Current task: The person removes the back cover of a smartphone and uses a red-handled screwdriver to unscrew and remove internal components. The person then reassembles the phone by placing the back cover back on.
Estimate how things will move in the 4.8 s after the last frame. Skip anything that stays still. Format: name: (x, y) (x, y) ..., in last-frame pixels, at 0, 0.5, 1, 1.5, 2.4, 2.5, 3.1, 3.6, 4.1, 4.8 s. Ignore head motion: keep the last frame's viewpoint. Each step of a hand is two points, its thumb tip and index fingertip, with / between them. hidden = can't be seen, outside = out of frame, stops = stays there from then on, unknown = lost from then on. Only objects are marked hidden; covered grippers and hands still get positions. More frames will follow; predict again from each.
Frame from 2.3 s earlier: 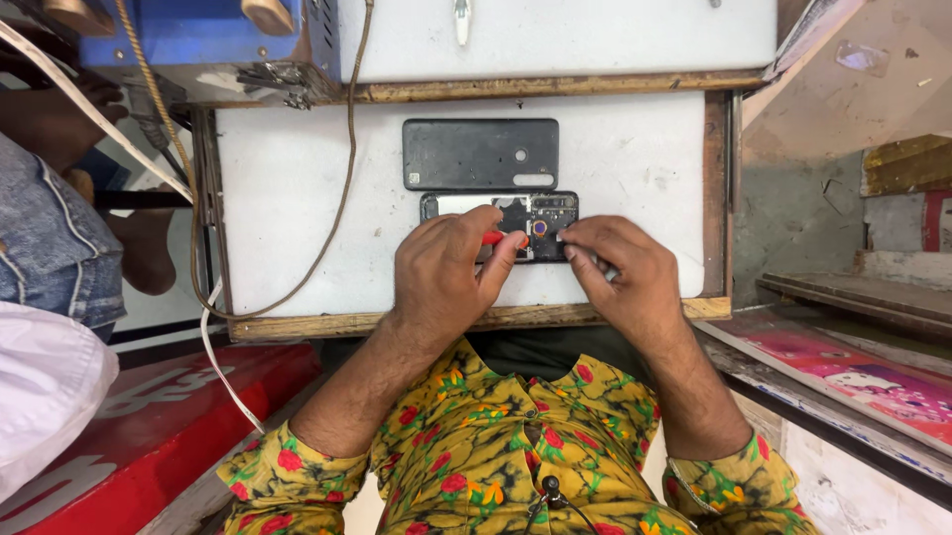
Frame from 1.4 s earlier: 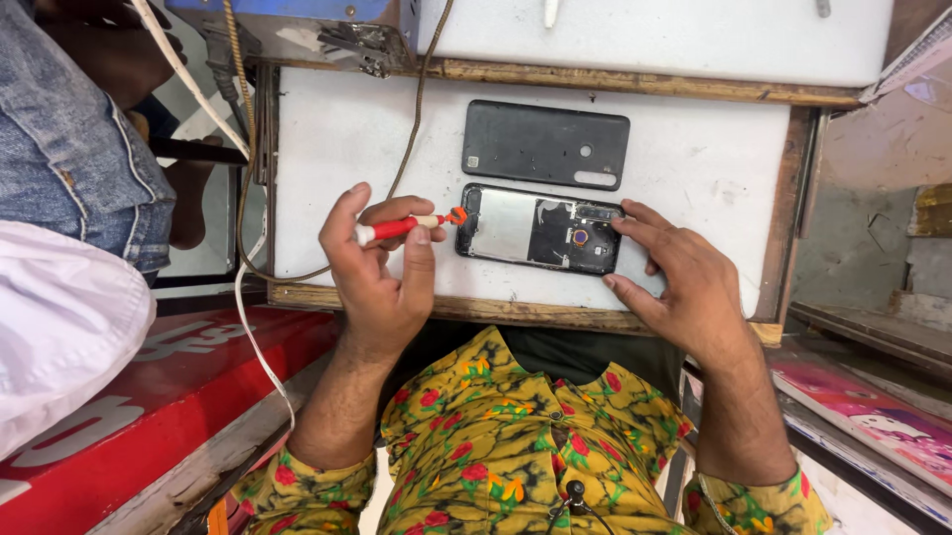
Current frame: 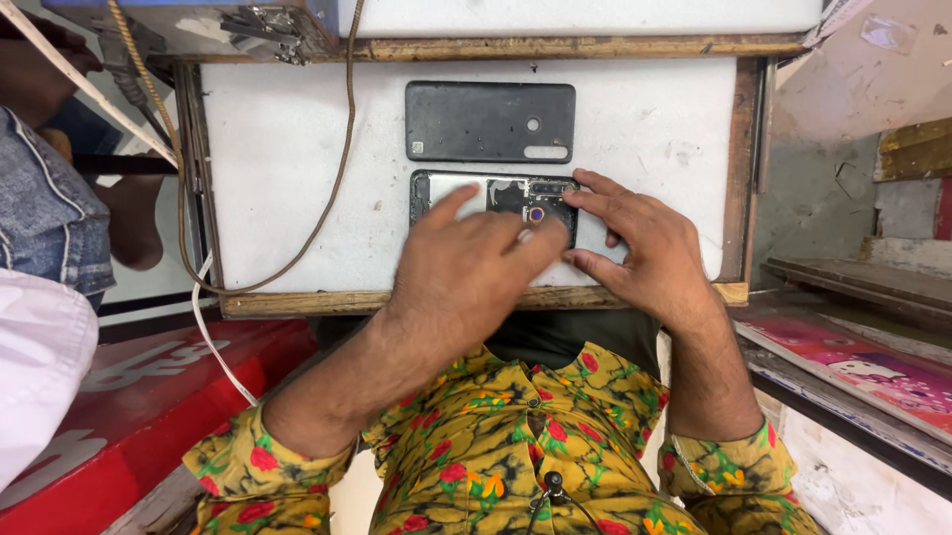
red-handled screwdriver: hidden hidden (553, 249) (559, 236) (582, 239) (585, 239) hidden hidden hidden hidden
left hand: (527, 254)/(548, 230) (546, 249)/(554, 236) (552, 267)/(567, 246) (573, 251)/(566, 195) (577, 258)/(583, 240) (579, 271)/(615, 255) (576, 287)/(616, 270) (577, 287)/(609, 271) (576, 250)/(581, 210) (569, 272)/(608, 225)
right hand: (574, 255)/(570, 190) (581, 257)/(572, 198) (583, 256)/(569, 198) (571, 259)/(568, 200) (589, 261)/(566, 211) (578, 262)/(572, 219) (584, 270)/(575, 226) stops

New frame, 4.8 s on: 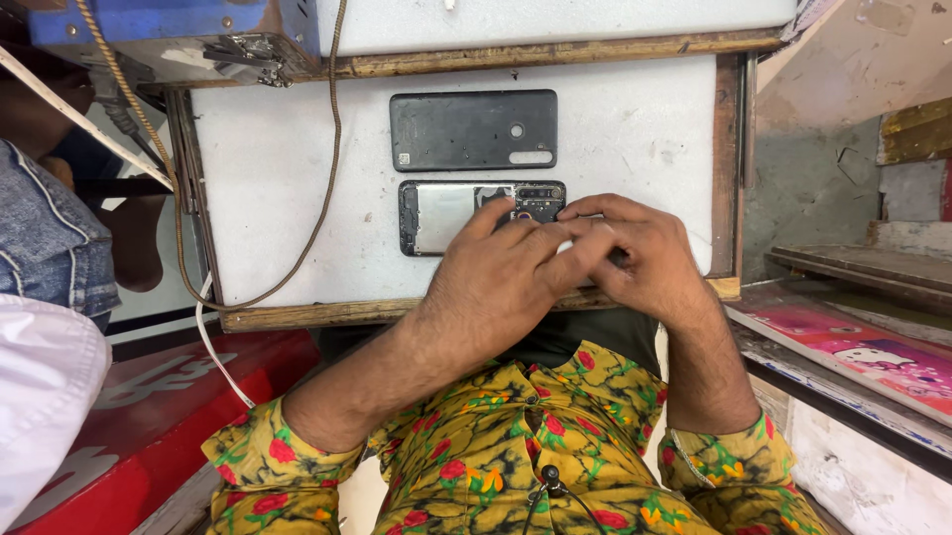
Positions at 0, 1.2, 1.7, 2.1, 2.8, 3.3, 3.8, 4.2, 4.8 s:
red-handled screwdriver: hidden hidden hidden (531, 244) (531, 247) (522, 242) (413, 198) (484, 218) (530, 232)
left hand: (562, 273)/(597, 225) (561, 253)/(548, 217) (563, 257)/(548, 222) (557, 252)/(535, 219) (555, 253)/(536, 219) (549, 252)/(522, 218) (428, 201)/(390, 170) (503, 226)/(471, 180) (548, 236)/(551, 195)
right hand: (588, 256)/(569, 229) (594, 235)/(566, 215) (595, 237)/(565, 216) (581, 252)/(563, 224) (590, 245)/(566, 223) (569, 266)/(565, 237) (536, 203)/(534, 191) (567, 159)/(543, 140) (585, 190)/(564, 175)

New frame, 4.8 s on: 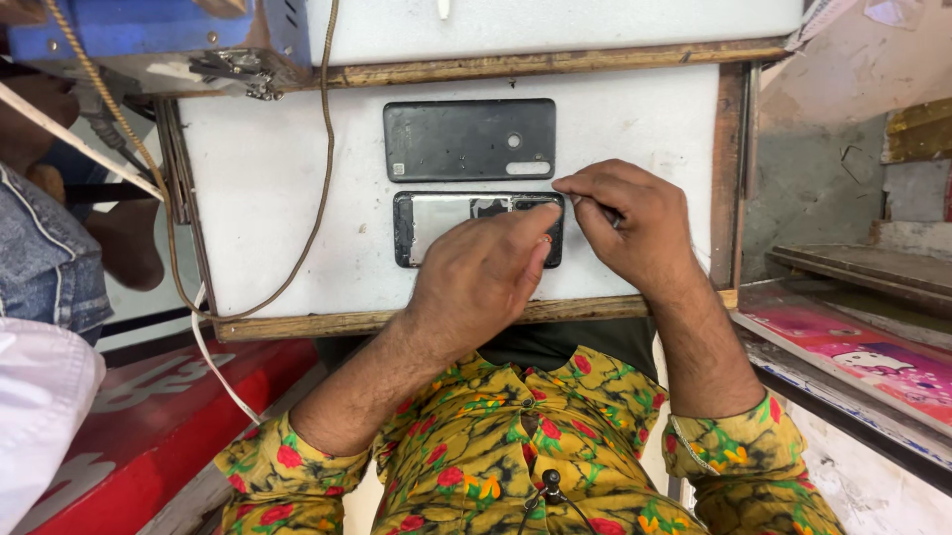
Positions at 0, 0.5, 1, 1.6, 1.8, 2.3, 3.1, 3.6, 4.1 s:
red-handled screwdriver: (527, 243) (568, 256) hidden hidden hidden hidden (551, 236) hidden hidden
left hand: (546, 246)/(549, 207) (563, 264)/(597, 239) (559, 260)/(600, 235) (564, 238)/(573, 216) (562, 225)/(548, 196) (550, 247)/(567, 198) (550, 264)/(585, 233) (557, 244)/(591, 199) (565, 236)/(552, 191)
right hand: (584, 196)/(563, 181) (587, 208)/(564, 189) (578, 227)/(573, 206) (587, 225)/(569, 203) (592, 223)/(568, 204) (592, 219)/(566, 198) (586, 228)/(563, 204) (582, 226)/(570, 208) (590, 221)/(563, 197)

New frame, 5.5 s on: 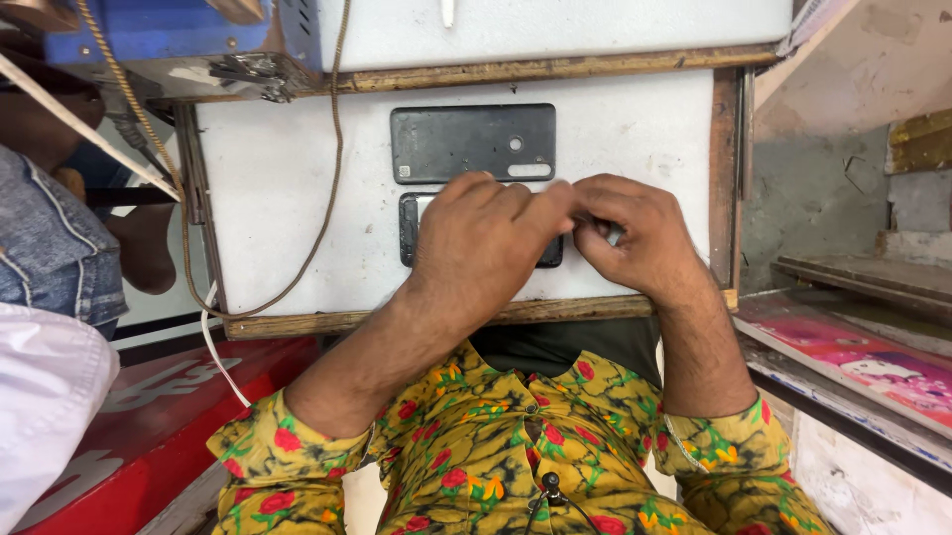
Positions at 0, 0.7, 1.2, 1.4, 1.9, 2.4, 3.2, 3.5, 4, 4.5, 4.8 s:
left hand: (555, 221)/(560, 190) (545, 241)/(582, 205) (538, 234)/(570, 195) (553, 213)/(544, 177) (546, 208)/(516, 169) (552, 223)/(553, 182) (562, 222)/(593, 185) (567, 226)/(583, 204) (564, 224)/(606, 198) (571, 207)/(592, 175) (569, 209)/(598, 178)
right hand: (584, 227)/(570, 202) (576, 227)/(569, 200) (572, 225)/(570, 195) (571, 221)/(563, 195) (575, 204)/(583, 191) (584, 191)/(590, 179) (595, 205)/(594, 190) (595, 207)/(584, 189) (583, 212)/(587, 190) stops

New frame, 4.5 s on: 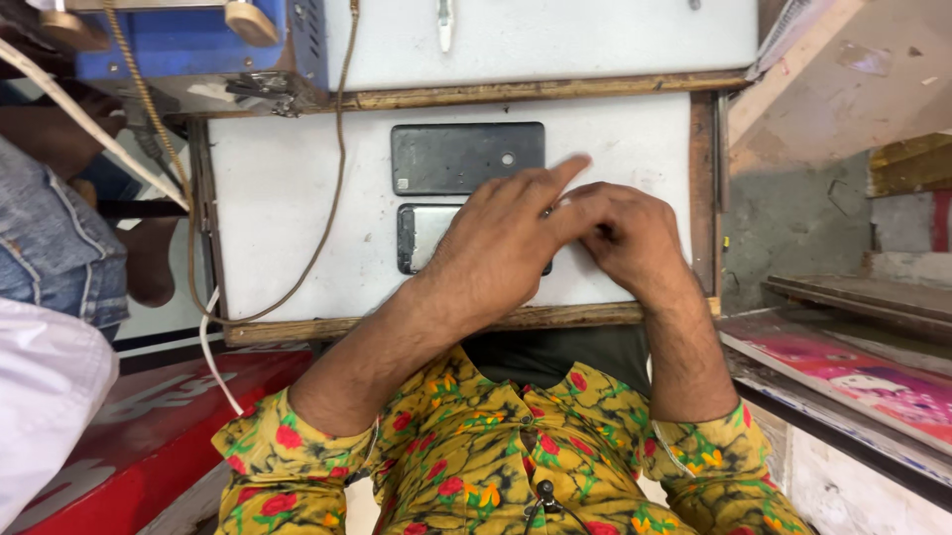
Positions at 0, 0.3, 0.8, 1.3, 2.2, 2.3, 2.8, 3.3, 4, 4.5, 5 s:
red-handled screwdriver: hidden hidden hidden (532, 210) (409, 172) (406, 169) (419, 185) (493, 201) hidden hidden hidden
left hand: (562, 221)/(581, 191) (560, 223)/(587, 194) (567, 217)/(558, 175) (558, 215)/(541, 174) (424, 168)/(384, 135) (419, 167)/(378, 133) (436, 188)/(394, 147) (516, 214)/(495, 167) (522, 222)/(558, 194) (550, 221)/(544, 193) (546, 212)/(545, 178)
right hand: (576, 227)/(574, 206) (579, 231)/(572, 210) (568, 228)/(569, 207) (564, 231)/(564, 217) (501, 157)/(490, 145) (508, 152)/(486, 136) (561, 150)/(544, 134) (557, 191)/(566, 198) (555, 196)/(555, 188) (554, 194)/(552, 186) (558, 215)/(552, 195)

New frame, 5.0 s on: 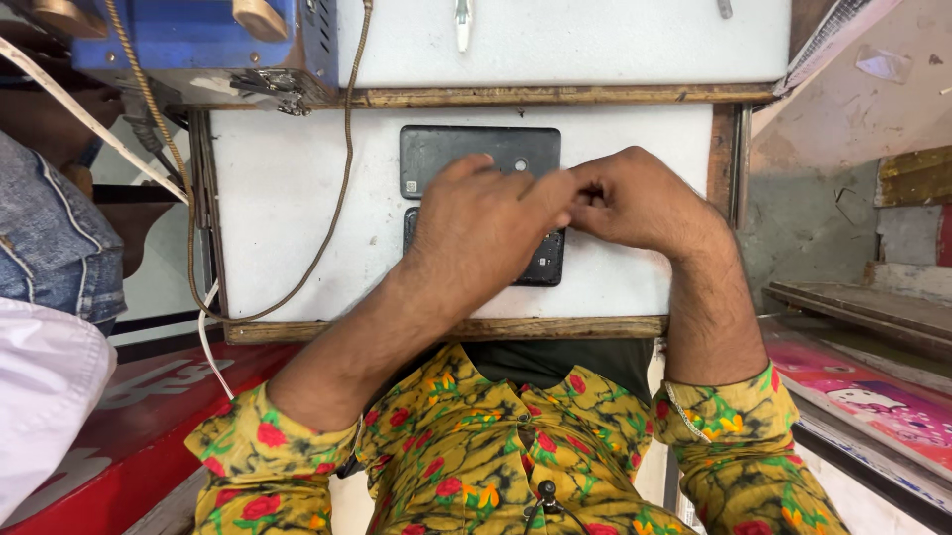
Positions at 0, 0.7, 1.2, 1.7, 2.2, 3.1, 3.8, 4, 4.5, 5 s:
red-handled screwdriver: hidden hidden (524, 188) (483, 176) (498, 196) hidden (496, 185) (487, 181) (500, 193) (495, 192)
left hand: (559, 218)/(559, 183) (549, 219)/(583, 185) (552, 189)/(520, 174) (500, 169)/(470, 149) (519, 199)/(503, 160) (534, 232)/(585, 203) (528, 193)/(493, 142) (516, 188)/(476, 141) (529, 202)/(501, 154) (519, 199)/(494, 151)
right hand: (568, 217)/(562, 197) (568, 214)/(560, 196) (559, 213)/(556, 196) (550, 222)/(542, 200) (559, 180)/(571, 168) (568, 210)/(557, 190) (553, 214)/(544, 196) (552, 219)/(543, 200) (553, 204)/(550, 192) (557, 209)/(554, 197)

